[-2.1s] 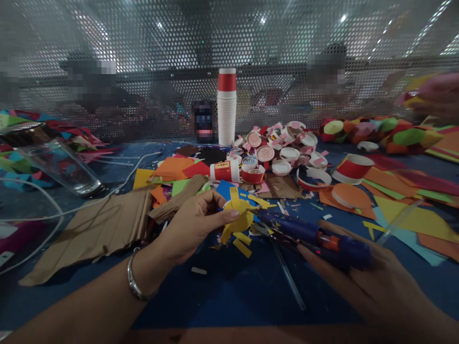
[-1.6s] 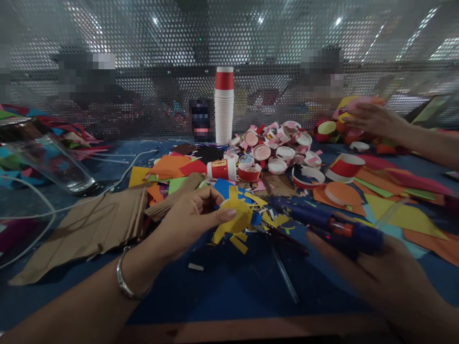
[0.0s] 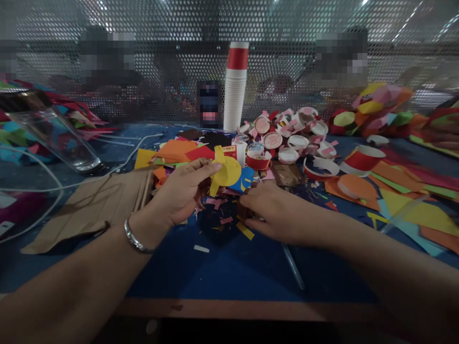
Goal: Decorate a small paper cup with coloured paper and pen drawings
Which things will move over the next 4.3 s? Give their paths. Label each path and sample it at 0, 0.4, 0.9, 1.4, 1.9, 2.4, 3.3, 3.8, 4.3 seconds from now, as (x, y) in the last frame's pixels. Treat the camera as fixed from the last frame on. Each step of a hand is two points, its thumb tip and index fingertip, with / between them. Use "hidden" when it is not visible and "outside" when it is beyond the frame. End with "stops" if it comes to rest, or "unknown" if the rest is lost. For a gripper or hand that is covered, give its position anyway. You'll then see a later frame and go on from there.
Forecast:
small paper cup base decorated with yellow paper: (227, 171) (230, 172) (231, 174) (231, 174) (236, 184) (246, 194) (250, 196) (249, 195) (245, 203)
small yellow paper strip: (244, 220) (244, 220) (244, 220) (248, 202) (253, 178) (258, 177) (260, 172) (258, 174) hidden
left hand: (225, 165)/(222, 167) (226, 165)/(226, 168) (227, 166)/(230, 170) (227, 167)/(230, 169) (240, 184)/(229, 178) (255, 197)/(240, 188) (260, 204)/(244, 188) (262, 200)/(248, 183) (261, 197)/(246, 194)
right hand: (246, 217)/(248, 219) (250, 212)/(247, 214) (246, 230)/(245, 223) (244, 225)/(245, 228) (253, 187)/(261, 180) (250, 183)/(259, 171) (254, 179)/(259, 164) (252, 184)/(256, 166) (251, 187)/(251, 174)

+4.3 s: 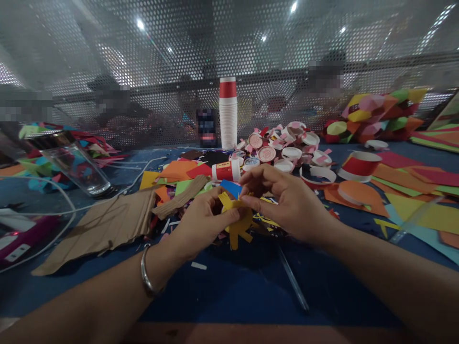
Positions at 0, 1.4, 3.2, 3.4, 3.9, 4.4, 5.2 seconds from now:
small paper cup base decorated with yellow paper: (237, 215) (232, 208) (216, 191) (221, 194) (225, 200) (228, 204) (229, 206)
blue hot glue gun: (328, 216) (328, 216) (328, 216) (328, 216) (350, 212) (319, 226) (310, 234)
small yellow paper strip: hidden (237, 187) (205, 176) (210, 178) (217, 182) (224, 187) (226, 188)
left hand: (252, 208)/(240, 206) (244, 198)/(239, 197) (221, 193)/(215, 180) (222, 192)/(219, 182) (233, 204)/(223, 187) (239, 212)/(231, 195) (243, 216)/(235, 196)
right hand: (241, 198)/(241, 186) (253, 178)/(254, 172) (347, 228)/(330, 211) (350, 226)/(328, 214) (333, 221)/(331, 225) (306, 239)/(302, 246) (302, 245)/(298, 257)

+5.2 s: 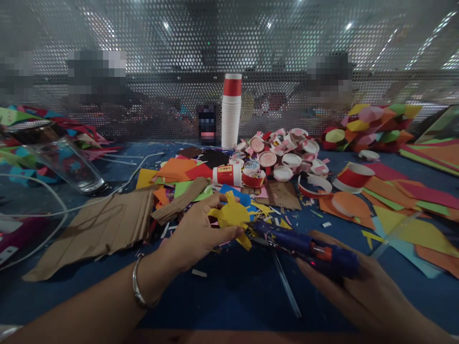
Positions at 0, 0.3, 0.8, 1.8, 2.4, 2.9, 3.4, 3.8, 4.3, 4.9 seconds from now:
small paper cup base decorated with yellow paper: (233, 217) (233, 217) (233, 219) (225, 208) (221, 205) (220, 204) (217, 201) (215, 198) (222, 206) (229, 215)
blue hot glue gun: (310, 249) (309, 250) (310, 251) (344, 236) (330, 225) hidden hidden hidden hidden hidden
small yellow paper strip: (230, 198) (230, 198) (231, 199) (220, 187) (216, 186) (214, 187) (210, 183) (208, 181) (218, 189) (224, 195)
small yellow paper strip: (243, 242) (243, 242) (243, 242) (243, 242) (243, 242) (243, 242) (243, 229) (243, 219) (253, 214) (244, 224)
left hand: (248, 229)/(239, 206) (249, 231)/(240, 207) (249, 231)/(237, 207) (240, 220)/(224, 192) (236, 217)/(221, 191) (232, 213)/(218, 192) (227, 207)/(215, 189) (225, 204)/(213, 186) (235, 213)/(225, 193) (247, 219)/(229, 207)
right hand: (301, 260)/(296, 270) (303, 266)/(293, 258) (313, 278)/(287, 270) (341, 244)/(330, 231) (343, 228)/(329, 217) (266, 244)/(262, 240) (245, 235)/(246, 236) (244, 221)/(245, 225) (255, 211)/(252, 204) (254, 227)/(248, 231)

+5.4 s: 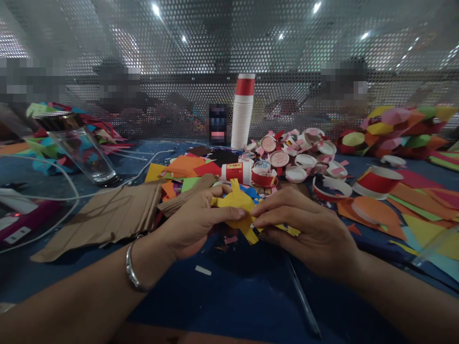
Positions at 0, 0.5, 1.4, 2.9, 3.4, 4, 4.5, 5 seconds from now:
small paper cup base decorated with yellow paper: (237, 208) (236, 204) (241, 210) (246, 218) (242, 213) (246, 210) (248, 212) (243, 208)
small yellow paper strip: (235, 187) (233, 185) (244, 188) (253, 196) (247, 193) (250, 190) (253, 193) (245, 187)
small yellow paper strip: (253, 216) (257, 216) (256, 218) (268, 236) (265, 230) (268, 226) stops
left hand: (257, 214)/(239, 199) (255, 210)/(237, 193) (259, 220)/(245, 201) (264, 235)/(252, 208) (258, 225)/(247, 203) (259, 220)/(245, 191) (271, 226)/(254, 196) (258, 212)/(243, 195)
right hand: (263, 225)/(257, 229) (260, 207)/(260, 201) (259, 225)/(263, 218) (258, 226)/(263, 218) (262, 214)/(269, 212) (266, 202)/(269, 191) (266, 220)/(252, 219) (288, 184)/(288, 197)

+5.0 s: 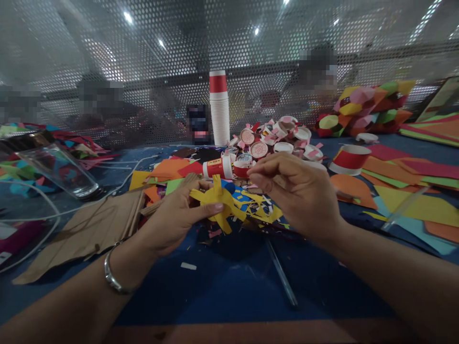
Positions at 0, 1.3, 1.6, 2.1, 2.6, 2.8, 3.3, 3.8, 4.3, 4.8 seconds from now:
small paper cup base decorated with yellow paper: (217, 203) (222, 191) (222, 197) (214, 193) (206, 183) (210, 187) (212, 188) (213, 192) (233, 234) (223, 221)
left hand: (230, 205)/(218, 190) (208, 178)/(203, 171) (227, 200)/(224, 195) (223, 192)/(216, 187) (219, 185)/(216, 185) (225, 189)/(219, 186) (223, 190)/(218, 188) (222, 194)/(215, 193) (239, 234)/(237, 236) (235, 215)/(234, 212)
right hand: (251, 174)/(253, 186) (238, 184)/(247, 201) (235, 184)/(243, 201) (241, 178)/(242, 193) (227, 197)/(231, 206) (222, 205)/(228, 214) (224, 205)/(229, 215) (244, 178)/(244, 192) (227, 210)/(229, 213) (237, 184)/(240, 197)

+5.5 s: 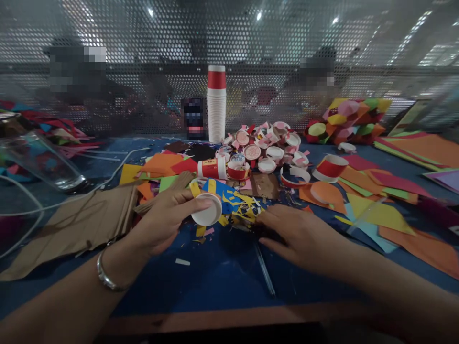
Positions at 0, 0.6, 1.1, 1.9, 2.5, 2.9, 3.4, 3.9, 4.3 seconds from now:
small paper cup base decorated with yellow paper: (206, 208) (210, 218) (214, 219) (218, 225) (220, 227) (215, 224) (213, 223) (215, 225) (210, 221)
dark-handled scissors: (260, 227) (241, 193) (239, 195) (238, 204) (239, 203) stops
left hand: (218, 199)/(218, 204) (221, 207)/(222, 213) (226, 209)/(226, 216) (231, 216)/(233, 224) (233, 219)/(235, 226) (228, 214)/(226, 220) (229, 216)/(227, 222) (229, 217)/(224, 226) (224, 210)/(223, 222)
right hand: (266, 234)/(262, 233) (248, 198)/(247, 201) (241, 194)/(241, 206) (236, 205)/(241, 216) (238, 205)/(243, 219) (240, 199)/(248, 217) (238, 202)/(247, 219) (238, 203)/(247, 221) (242, 198)/(252, 216)

